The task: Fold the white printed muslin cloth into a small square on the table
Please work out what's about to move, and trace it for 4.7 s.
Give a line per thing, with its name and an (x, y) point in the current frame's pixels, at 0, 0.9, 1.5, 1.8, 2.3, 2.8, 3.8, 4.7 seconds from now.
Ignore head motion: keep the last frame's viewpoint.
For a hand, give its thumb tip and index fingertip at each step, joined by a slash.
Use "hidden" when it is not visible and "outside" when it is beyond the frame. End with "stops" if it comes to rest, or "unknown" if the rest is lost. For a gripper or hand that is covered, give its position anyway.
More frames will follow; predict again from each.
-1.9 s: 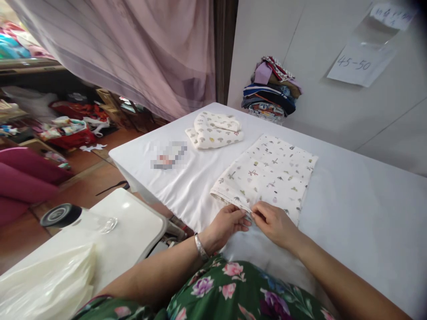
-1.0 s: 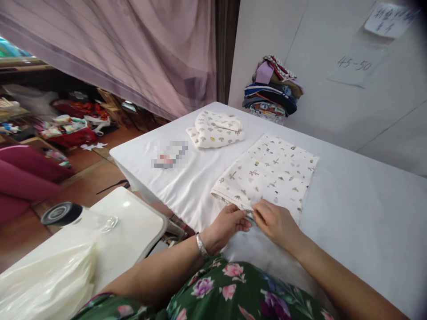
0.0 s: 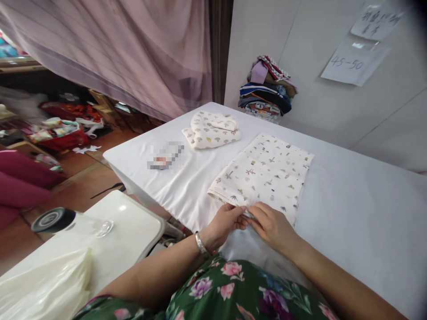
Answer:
left hand: (248, 208)/(248, 215) (245, 204)/(245, 212) (244, 209)/(245, 214) (242, 202)/(239, 205) (236, 201)/(237, 199) (222, 205)/(226, 202) (212, 187)/(207, 193) (204, 190)/(206, 192)
right hand: (251, 219)/(248, 215) (294, 238)/(281, 225) (292, 243)/(278, 234) (290, 244)/(278, 237) (288, 246)/(278, 236) (288, 243)/(275, 235) stops

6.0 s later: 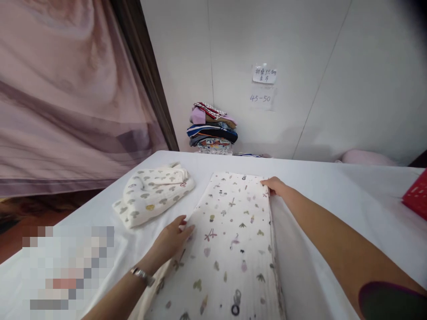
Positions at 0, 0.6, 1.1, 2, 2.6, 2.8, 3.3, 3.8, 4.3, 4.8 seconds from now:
white printed muslin cloth: (227, 240) (231, 218) (234, 208) (240, 216) (238, 221) (238, 222) (236, 224) stops
left hand: (191, 224)/(186, 218) (208, 184)/(203, 184) (202, 201)/(196, 204) (194, 248)/(189, 241) (188, 276)/(190, 251) (184, 275)/(187, 257) (188, 268)/(191, 256) (183, 272)/(189, 268) (186, 268)/(190, 262) (187, 263)/(192, 263)
right hand: (260, 182)/(262, 184) (262, 166)/(264, 164) (264, 184)/(271, 179) (283, 255)/(284, 227) (216, 275)/(208, 275) (199, 266)/(193, 261) (198, 257)/(190, 257) (199, 272)/(191, 262) (208, 262)/(197, 259) (199, 267)/(196, 257)

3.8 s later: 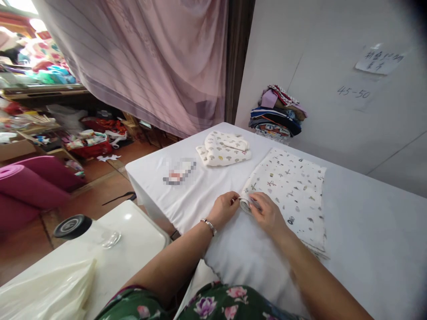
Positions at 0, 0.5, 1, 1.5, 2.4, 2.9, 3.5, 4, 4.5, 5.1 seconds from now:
left hand: (238, 201)/(241, 202) (242, 200)/(243, 199) (243, 198)/(244, 200) (242, 197)/(244, 200) (260, 178)/(252, 180) (261, 174)/(256, 171) (259, 172)/(254, 172) (237, 205)/(237, 200) (235, 206)/(240, 203) (236, 209)/(240, 204)
right hand: (253, 205)/(248, 197) (259, 204)/(251, 198) (251, 203)/(249, 197) (251, 203)/(247, 196) (249, 200)/(248, 205) (247, 203)/(245, 210) (244, 207)/(240, 209) (247, 208)/(245, 211) (249, 209)/(243, 210) (247, 213)/(244, 210)

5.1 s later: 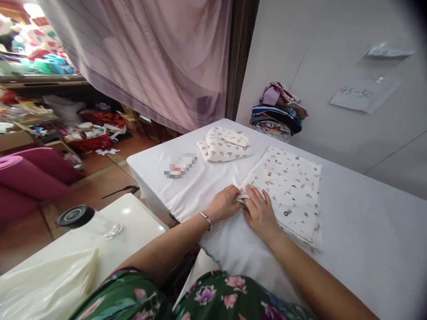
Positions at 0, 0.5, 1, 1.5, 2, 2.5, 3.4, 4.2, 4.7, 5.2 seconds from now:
left hand: (236, 202)/(240, 198) (238, 205)/(240, 201) (236, 206)/(239, 201) (235, 205)/(239, 201) (234, 203)/(238, 200) (235, 202)/(239, 200) (284, 221)/(285, 218) (318, 237)/(309, 238) (319, 247)/(309, 243) (318, 250)/(307, 240)
right hand: (247, 207)/(244, 204) (256, 211)/(254, 211) (267, 215)/(263, 219) (276, 220)/(273, 224) (286, 225)/(282, 228) (307, 247)/(296, 239) (327, 243)/(322, 239) (322, 245)/(320, 236) (320, 247)/(317, 238) (327, 247)/(322, 236)

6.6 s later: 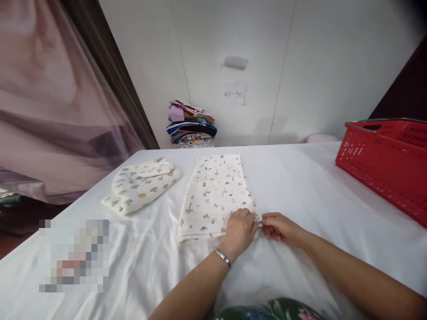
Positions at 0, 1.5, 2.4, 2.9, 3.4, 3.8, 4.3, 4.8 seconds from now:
left hand: (254, 223)/(255, 223) (178, 244)/(183, 236) (179, 246)/(183, 236) (185, 241)/(184, 234) (182, 248)/(192, 230) (195, 230)/(200, 229) (196, 230)/(202, 230) (201, 243)/(203, 243)
right hand: (261, 222)/(263, 227) (261, 223)/(261, 229) (258, 220)/(259, 226) (258, 222)/(260, 227) (257, 223)/(260, 206) (258, 223)/(255, 217) (254, 230)/(252, 224) (231, 228)/(226, 230)

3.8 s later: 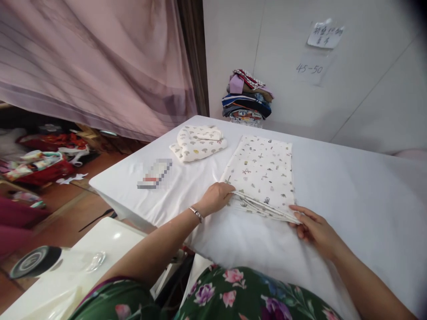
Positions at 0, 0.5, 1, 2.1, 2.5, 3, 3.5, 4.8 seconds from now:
white printed muslin cloth: (262, 173) (262, 174) (261, 171) (260, 171) (260, 171) (259, 174) (257, 170) (254, 178)
left hand: (232, 192)/(235, 194) (234, 192)/(237, 195) (236, 204)/(237, 205) (237, 208)/(236, 212) (237, 206)/(238, 207) (236, 204)/(239, 206) (236, 203)/(236, 209) (220, 172)/(220, 167)
right hand: (294, 213)/(290, 208) (289, 217)/(287, 212) (264, 205)/(257, 205) (261, 210)/(253, 205) (259, 206)/(253, 205) (260, 212)/(251, 203) (261, 201)/(252, 192) (293, 152)/(294, 148)

